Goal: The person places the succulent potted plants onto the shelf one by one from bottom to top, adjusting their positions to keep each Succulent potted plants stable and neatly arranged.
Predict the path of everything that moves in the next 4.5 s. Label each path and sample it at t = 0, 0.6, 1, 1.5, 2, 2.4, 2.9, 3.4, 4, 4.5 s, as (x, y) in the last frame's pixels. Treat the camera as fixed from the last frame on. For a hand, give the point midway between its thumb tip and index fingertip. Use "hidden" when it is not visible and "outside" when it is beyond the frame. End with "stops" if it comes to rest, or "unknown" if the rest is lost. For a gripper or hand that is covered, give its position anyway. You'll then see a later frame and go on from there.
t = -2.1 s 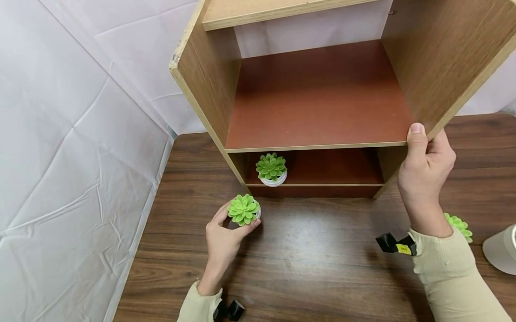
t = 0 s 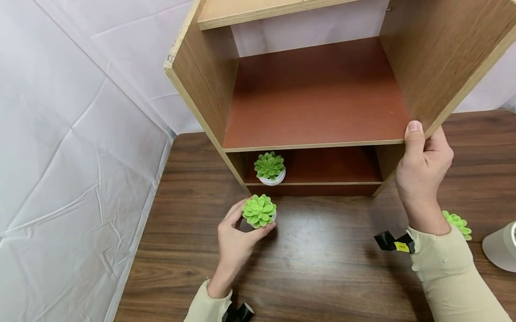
small green succulent in white pot: (260, 212) (264, 210) (269, 210) (270, 211) (271, 211) (275, 210) (279, 207) (283, 206) (288, 204) (294, 200)
left hand: (267, 209) (271, 207) (275, 207) (276, 207) (277, 208) (281, 208) (286, 206) (290, 203) (294, 201) (299, 198)

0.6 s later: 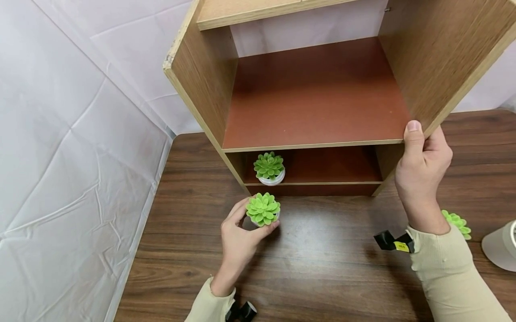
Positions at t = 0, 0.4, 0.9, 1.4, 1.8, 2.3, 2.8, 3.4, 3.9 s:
small green succulent in white pot: (264, 210) (268, 211) (269, 211) (270, 211) (275, 210) (279, 208) (283, 206) (288, 204) (294, 200)
left hand: (271, 207) (275, 207) (276, 207) (276, 208) (281, 208) (286, 206) (290, 203) (294, 201) (298, 198)

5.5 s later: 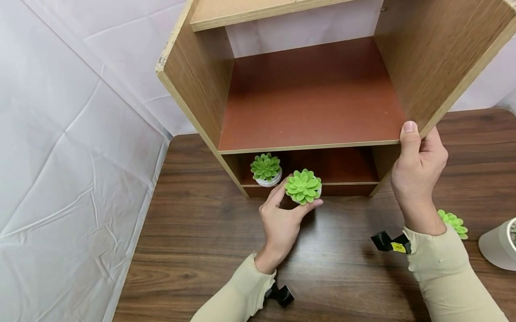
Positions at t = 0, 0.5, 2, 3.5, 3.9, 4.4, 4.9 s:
small green succulent in white pot: (304, 188) (308, 183) (318, 174) (328, 167) (330, 168) stops
left hand: (308, 187) (312, 181) (323, 174) (331, 168) stops

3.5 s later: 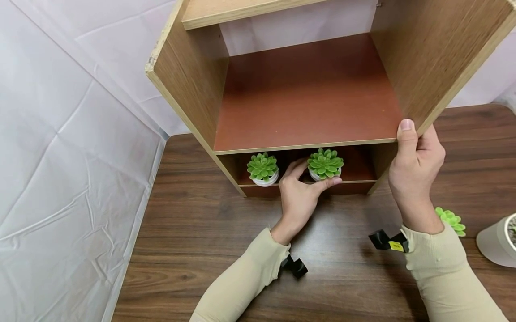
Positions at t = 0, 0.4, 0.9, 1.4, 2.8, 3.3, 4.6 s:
left hand: (328, 167) (330, 167) (330, 166) (330, 166) (321, 173) (322, 175) (316, 179)

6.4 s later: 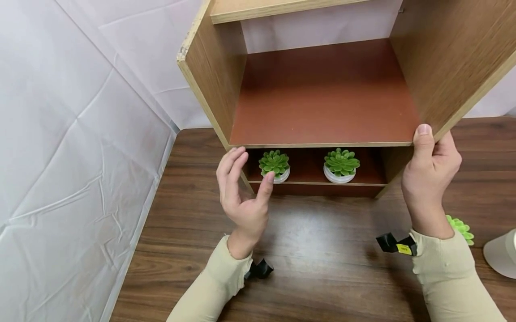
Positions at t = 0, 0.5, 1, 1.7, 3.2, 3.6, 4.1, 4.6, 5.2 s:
left hand: (262, 162) (238, 150) (226, 136) (233, 121) (239, 123) (238, 129) stops

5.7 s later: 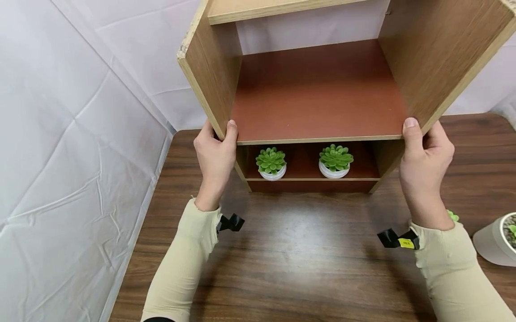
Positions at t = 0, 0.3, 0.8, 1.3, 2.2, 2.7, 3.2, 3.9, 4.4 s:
right hand: (402, 117) (403, 118) (406, 118) (413, 122) (437, 133) (447, 144) (459, 157) (481, 173) (502, 183)

